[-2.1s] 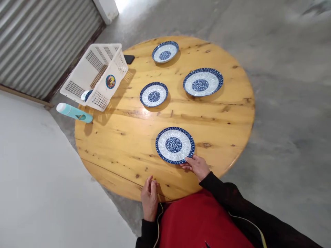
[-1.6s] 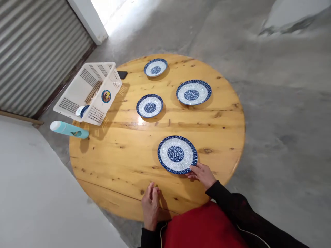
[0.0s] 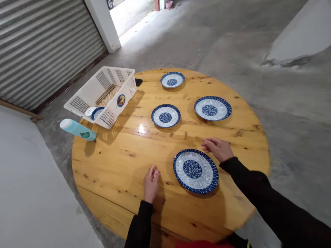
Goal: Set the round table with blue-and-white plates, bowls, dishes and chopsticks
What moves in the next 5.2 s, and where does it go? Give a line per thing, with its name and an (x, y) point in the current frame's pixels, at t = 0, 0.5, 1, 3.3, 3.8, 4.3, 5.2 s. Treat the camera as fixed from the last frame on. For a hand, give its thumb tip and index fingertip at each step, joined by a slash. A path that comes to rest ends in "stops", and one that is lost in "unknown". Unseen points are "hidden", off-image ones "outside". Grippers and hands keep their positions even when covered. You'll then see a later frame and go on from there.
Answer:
blue-and-white plate: (195, 171) (195, 171) (195, 171) (200, 178) (193, 181) (190, 181) (183, 183)
small blue-and-white plate: (166, 116) (170, 117) (150, 148) (123, 174) (121, 173) (118, 171) (115, 172)
left hand: (158, 170)/(157, 167) (162, 167)/(163, 163) (144, 172)/(142, 167) (116, 185)/(118, 189) (115, 184)/(117, 186) (114, 181)/(115, 184) (123, 194)/(125, 193)
right hand: (203, 142)/(203, 142) (178, 122)/(177, 124) (160, 153)/(159, 153) (212, 197)/(212, 199) (206, 199)/(207, 203) (205, 202)/(209, 205) (190, 198)/(199, 201)

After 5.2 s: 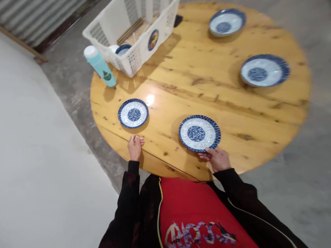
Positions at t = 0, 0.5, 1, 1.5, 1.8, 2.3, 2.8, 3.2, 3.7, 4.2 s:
blue-and-white plate: (200, 134) (201, 131) (205, 134) (207, 135) (205, 139) (202, 132) stops
left hand: (138, 135)/(139, 136) (146, 143)/(147, 141) (173, 159)/(174, 157) (174, 171)/(175, 167) (174, 173)/(174, 169) (172, 176)/(173, 172) (187, 175)/(187, 170) (247, 176)/(247, 173) (288, 134)/(285, 138) (262, 80)/(261, 87)
right hand: (200, 146)/(207, 150) (202, 143)/(206, 147) (206, 148)/(211, 150) (209, 149)/(214, 152) (209, 150)/(211, 153) (210, 171)/(209, 171) (230, 179)/(226, 178) (309, 188)/(292, 181) outside outside

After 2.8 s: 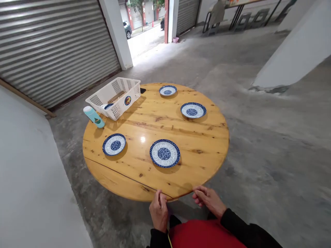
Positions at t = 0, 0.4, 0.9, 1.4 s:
left hand: (162, 196)/(163, 192) (205, 185)/(207, 184) (221, 147)/(222, 150) (197, 116)/(199, 120)
right hand: (192, 190)/(193, 193) (251, 188)/(246, 187) (293, 183)/(284, 184) (272, 146)/(267, 152)

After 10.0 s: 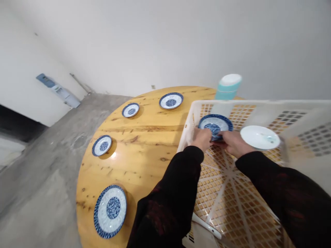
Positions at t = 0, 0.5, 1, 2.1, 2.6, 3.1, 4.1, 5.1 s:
stack of blue-and-white bowls: (216, 128) (177, 187) outside (80, 228) (109, 167) (127, 147) (131, 145) (131, 145)
blue-and-white bowl: hidden hidden hidden hidden hidden hidden (123, 140) (88, 179)

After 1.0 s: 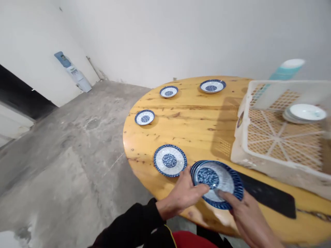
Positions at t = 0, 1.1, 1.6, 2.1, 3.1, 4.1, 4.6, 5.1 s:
stack of blue-and-white bowls: (216, 183) (164, 156) (171, 124) (178, 115) (181, 113) stops
blue-and-white bowl: hidden hidden hidden hidden (183, 112) (178, 137) (174, 158) (173, 157)
left hand: (200, 193)/(196, 175) (159, 157)/(160, 154) (169, 126)/(170, 127) (175, 117)/(177, 118) (175, 106)/(174, 107) (170, 131)/(173, 132) (169, 148)/(168, 151) (170, 149)/(168, 151)
right hand: (207, 193)/(205, 186) (165, 161)/(168, 156) (169, 129)/(171, 128) (175, 119)/(178, 117) (185, 114)/(188, 118) (181, 144)/(178, 148) (176, 166)/(174, 171) (177, 167)/(174, 171)

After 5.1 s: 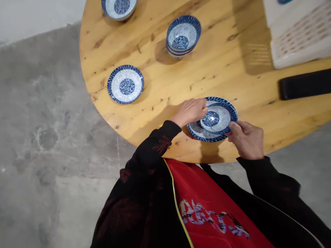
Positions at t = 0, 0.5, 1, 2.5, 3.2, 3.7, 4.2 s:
blue-and-white bowl: (216, 117) (216, 117) (216, 116) (204, 119) stops
blue-and-white bowl: (184, 33) (184, 33) (184, 33) (184, 33) (184, 33) (184, 41) (184, 47)
left hand: (204, 109)/(204, 114) (206, 108)/(206, 112) (207, 107)/(205, 111) (124, 161)/(128, 163) (104, 138)/(108, 142) (109, 117)/(113, 121) (120, 73)/(126, 76)
right hand: (228, 124)/(229, 131) (227, 128)/(228, 131) (227, 127)/(228, 131) (137, 196)/(129, 193) (158, 94)/(159, 91) unknown

